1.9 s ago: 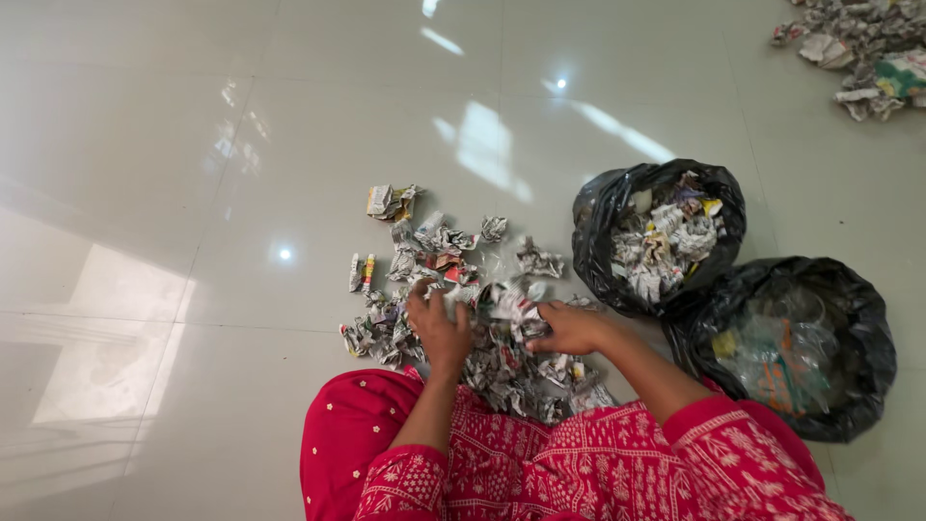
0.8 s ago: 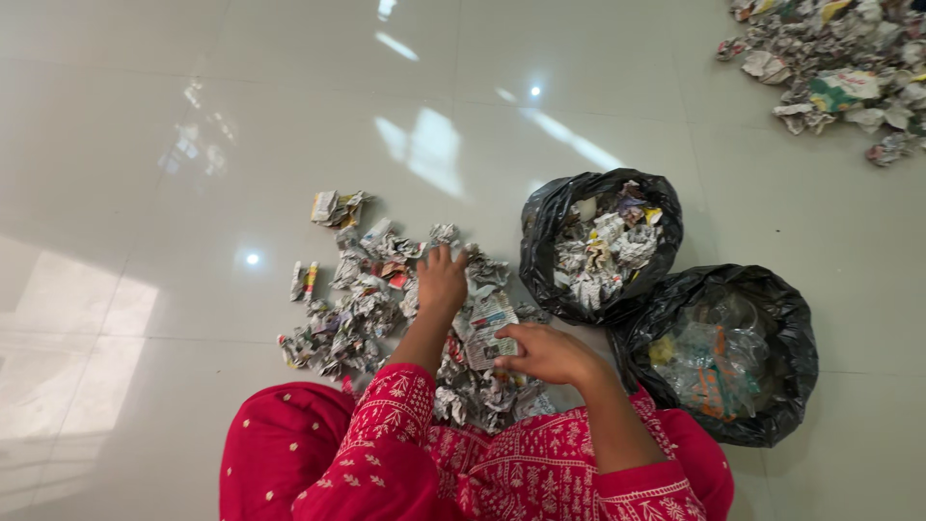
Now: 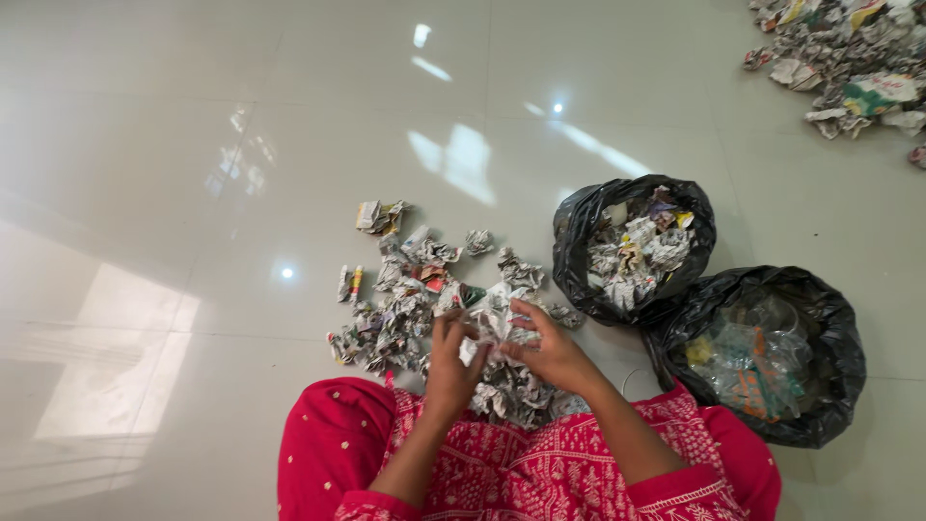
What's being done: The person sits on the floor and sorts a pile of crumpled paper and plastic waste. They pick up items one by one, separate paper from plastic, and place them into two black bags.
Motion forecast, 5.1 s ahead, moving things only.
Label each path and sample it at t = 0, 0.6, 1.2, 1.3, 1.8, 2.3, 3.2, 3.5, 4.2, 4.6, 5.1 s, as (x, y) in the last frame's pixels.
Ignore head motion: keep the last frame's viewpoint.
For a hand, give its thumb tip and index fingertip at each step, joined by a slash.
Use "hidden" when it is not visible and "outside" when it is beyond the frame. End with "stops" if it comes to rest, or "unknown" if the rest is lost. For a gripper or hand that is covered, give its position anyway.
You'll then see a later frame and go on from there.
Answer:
clear plastic cup: (476, 333) (494, 339) (489, 344) (489, 345) (492, 347) (495, 344) (504, 348) (510, 345) (526, 353) (510, 351) (518, 349)
left hand: (489, 346)/(475, 335) (499, 348)/(495, 327) (490, 341)/(489, 342) (488, 340)/(488, 344) (487, 338)/(492, 346) (490, 339)/(495, 345) (496, 334)/(502, 341) (495, 328)/(503, 330) (508, 344)/(521, 353) (491, 334)/(504, 349) (508, 349)/(514, 363)
right hand: (505, 345)/(515, 301) (511, 339)/(501, 322) (498, 336)/(501, 338) (496, 337)/(500, 339) (507, 335)/(503, 341) (514, 332)/(509, 334) (514, 334)/(512, 335) (526, 326)/(519, 327) (549, 329)/(540, 330) (527, 332)/(516, 335) (534, 329)/(525, 330)

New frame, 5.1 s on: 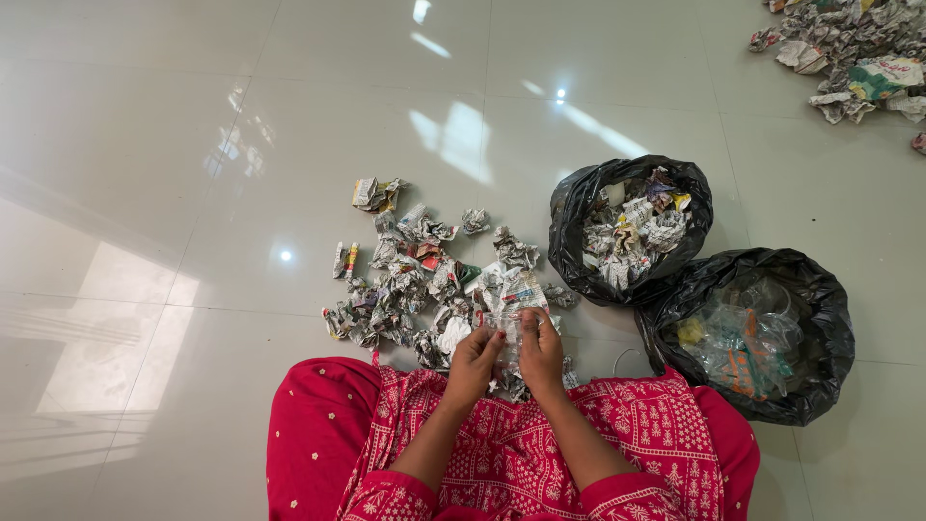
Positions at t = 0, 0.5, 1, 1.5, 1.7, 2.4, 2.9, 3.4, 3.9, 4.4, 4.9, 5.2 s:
clear plastic cup: (509, 333) (503, 338) (500, 345) (496, 341) (496, 341) (503, 328) (520, 323) (538, 317) (743, 290) (802, 323) (782, 316) (786, 310)
black bag of plastic waste: (750, 336) (750, 336) (750, 336) (750, 336) (750, 336) (750, 336) (750, 336) (750, 336) (750, 336) (750, 336) (770, 343) (775, 344)
left hand: (500, 333)/(505, 347) (491, 336)/(497, 340) (489, 332)/(499, 330) (482, 326)/(495, 335) (482, 326)/(495, 333) (475, 306)/(488, 328) (503, 303)/(489, 331) (507, 299)/(520, 323) (517, 325)/(527, 342) (590, 344)/(593, 355) (702, 360)/(705, 335) (695, 336)/(695, 300)
right hand: (527, 314)/(518, 315) (528, 316)/(504, 317) (511, 321)/(504, 326) (512, 321)/(504, 328) (512, 319)/(506, 326) (522, 306)/(514, 312) (537, 303)/(534, 301) (564, 295)/(551, 301) (802, 287)/(775, 288) (818, 324)/(817, 330) (795, 319)/(802, 318) (799, 330)/(800, 309)

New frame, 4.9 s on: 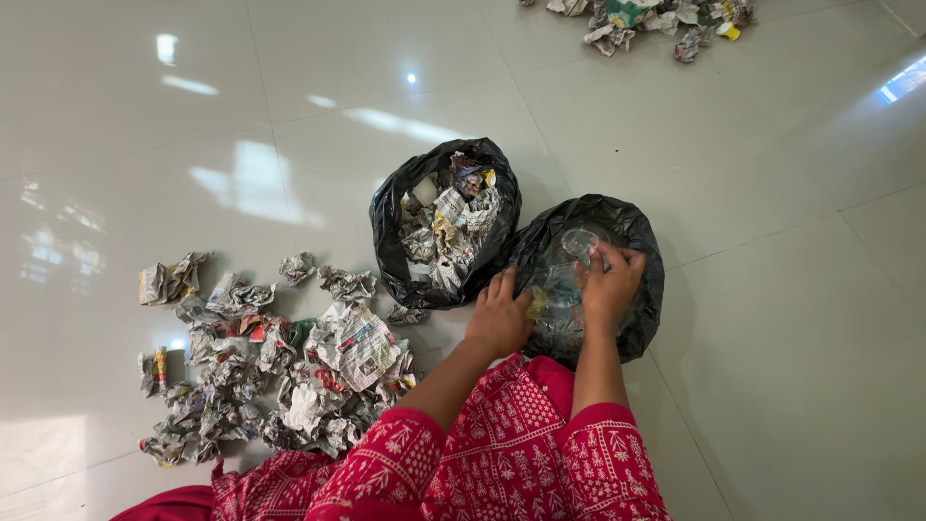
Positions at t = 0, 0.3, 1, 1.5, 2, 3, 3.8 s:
clear plastic cup: (584, 249) (582, 244) (561, 245) hidden hidden hidden hidden
crumpled newspaper sheet: (356, 344) (356, 344) (356, 344) (356, 344) (356, 344) (332, 336) (324, 405)
black bag of plastic waste: (584, 278) (589, 276) (582, 273) (565, 277) stops
left hand: (531, 321)/(528, 295) (519, 300)/(509, 264) (517, 297)/(504, 251) (437, 359)/(433, 322) (267, 451)/(257, 423) (306, 441)/(293, 407) (268, 420)/(274, 400)
right hand: (595, 249)/(600, 245) (598, 259)/(592, 239) (550, 276)/(534, 250) (555, 260)/(547, 246) (463, 263)/(452, 264) (327, 381)/(334, 340) (326, 409)/(326, 398)

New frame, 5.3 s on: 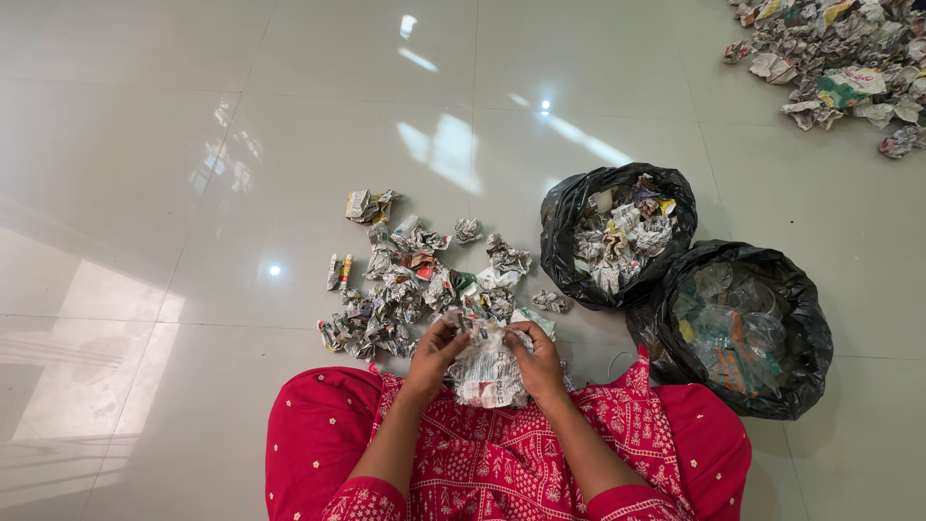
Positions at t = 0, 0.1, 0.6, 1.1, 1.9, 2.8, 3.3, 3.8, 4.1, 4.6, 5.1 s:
crumpled newspaper sheet: (488, 365) (490, 365) (490, 363) (485, 365) (479, 352) (485, 350) (489, 340) (487, 344) (483, 335) (492, 332) (496, 338)
left hand: (466, 338)/(466, 330) (472, 347)/(471, 335) (473, 346)/(471, 334) (460, 351)/(466, 339) (463, 343)/(450, 309) (470, 346)/(470, 333) (462, 343)/(461, 327) (445, 349)/(454, 339) (458, 338)/(453, 332) (463, 344)/(465, 326) (483, 364)/(480, 321)
right hand: (508, 337)/(505, 332) (509, 336)/(506, 330) (509, 336)/(508, 330) (513, 350)/(502, 337) (506, 342)/(506, 316) (501, 344)/(512, 320) (511, 337)/(511, 323) (517, 339)/(511, 333) (525, 334)/(509, 339) (507, 339)/(522, 316) (513, 336)/(526, 332)

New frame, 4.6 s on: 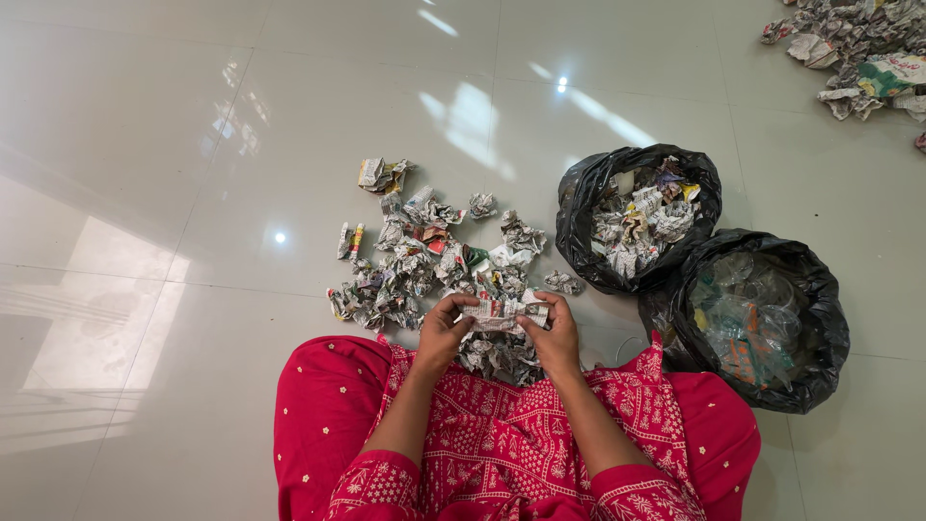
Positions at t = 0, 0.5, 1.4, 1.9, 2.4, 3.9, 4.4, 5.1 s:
crumpled newspaper sheet: (502, 311) (506, 317) (478, 318) (478, 310) (487, 316) (492, 309) stops
left hand: (473, 321)/(476, 303) (492, 342)/(491, 299) (477, 319)/(469, 313) (476, 317)/(467, 296) (475, 316)/(472, 300) (476, 320)/(477, 302) (483, 322)/(476, 317) (487, 315)/(488, 300)
right hand: (518, 318)/(534, 296) (524, 316)/(538, 313) (486, 336)/(486, 313) (497, 333)/(482, 305) (494, 316)/(503, 288) (501, 326)/(501, 298) (500, 323)/(501, 305) (505, 311)/(503, 298)

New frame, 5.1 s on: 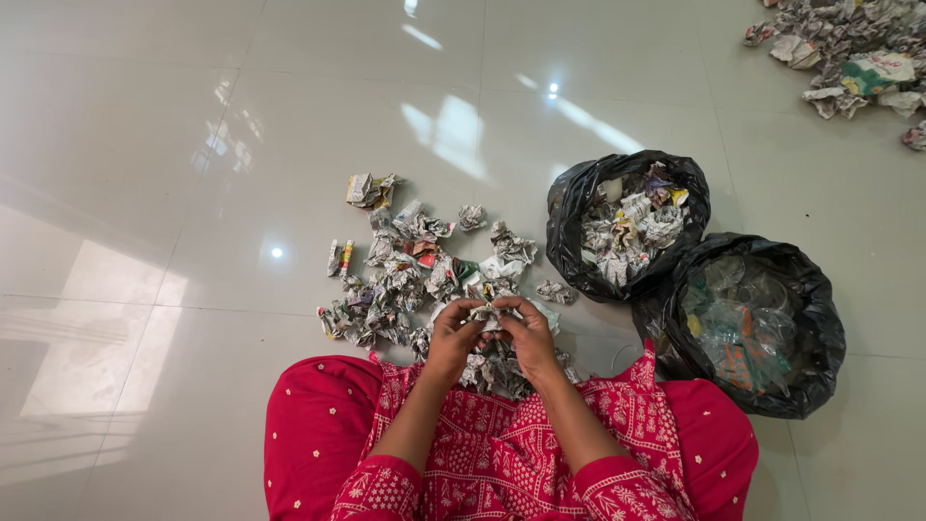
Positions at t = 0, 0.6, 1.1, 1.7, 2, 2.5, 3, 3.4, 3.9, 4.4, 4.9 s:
crumpled newspaper sheet: (491, 316) (492, 318) (482, 320) (485, 321) (485, 321) (534, 279) (636, 212) (618, 207) (611, 189) stops
left hand: (481, 320)/(482, 304) (480, 323)/(481, 315) (482, 326)/(477, 311) (479, 322)/(477, 319) (480, 321)/(479, 319) (462, 310)/(457, 303) (452, 305)/(449, 301) (453, 305)/(451, 301) (452, 306)/(451, 303) (453, 309)/(452, 307) (466, 320)/(464, 314)
right hand: (499, 315)/(496, 303) (505, 316)/(502, 318) (489, 324)/(484, 311) (490, 322)/(486, 313) (491, 321)/(486, 312) (543, 281)/(542, 271) (640, 221)/(644, 213) (629, 215)/(644, 210) (618, 222)/(643, 198) (592, 230)/(615, 205) (523, 322)/(522, 294)

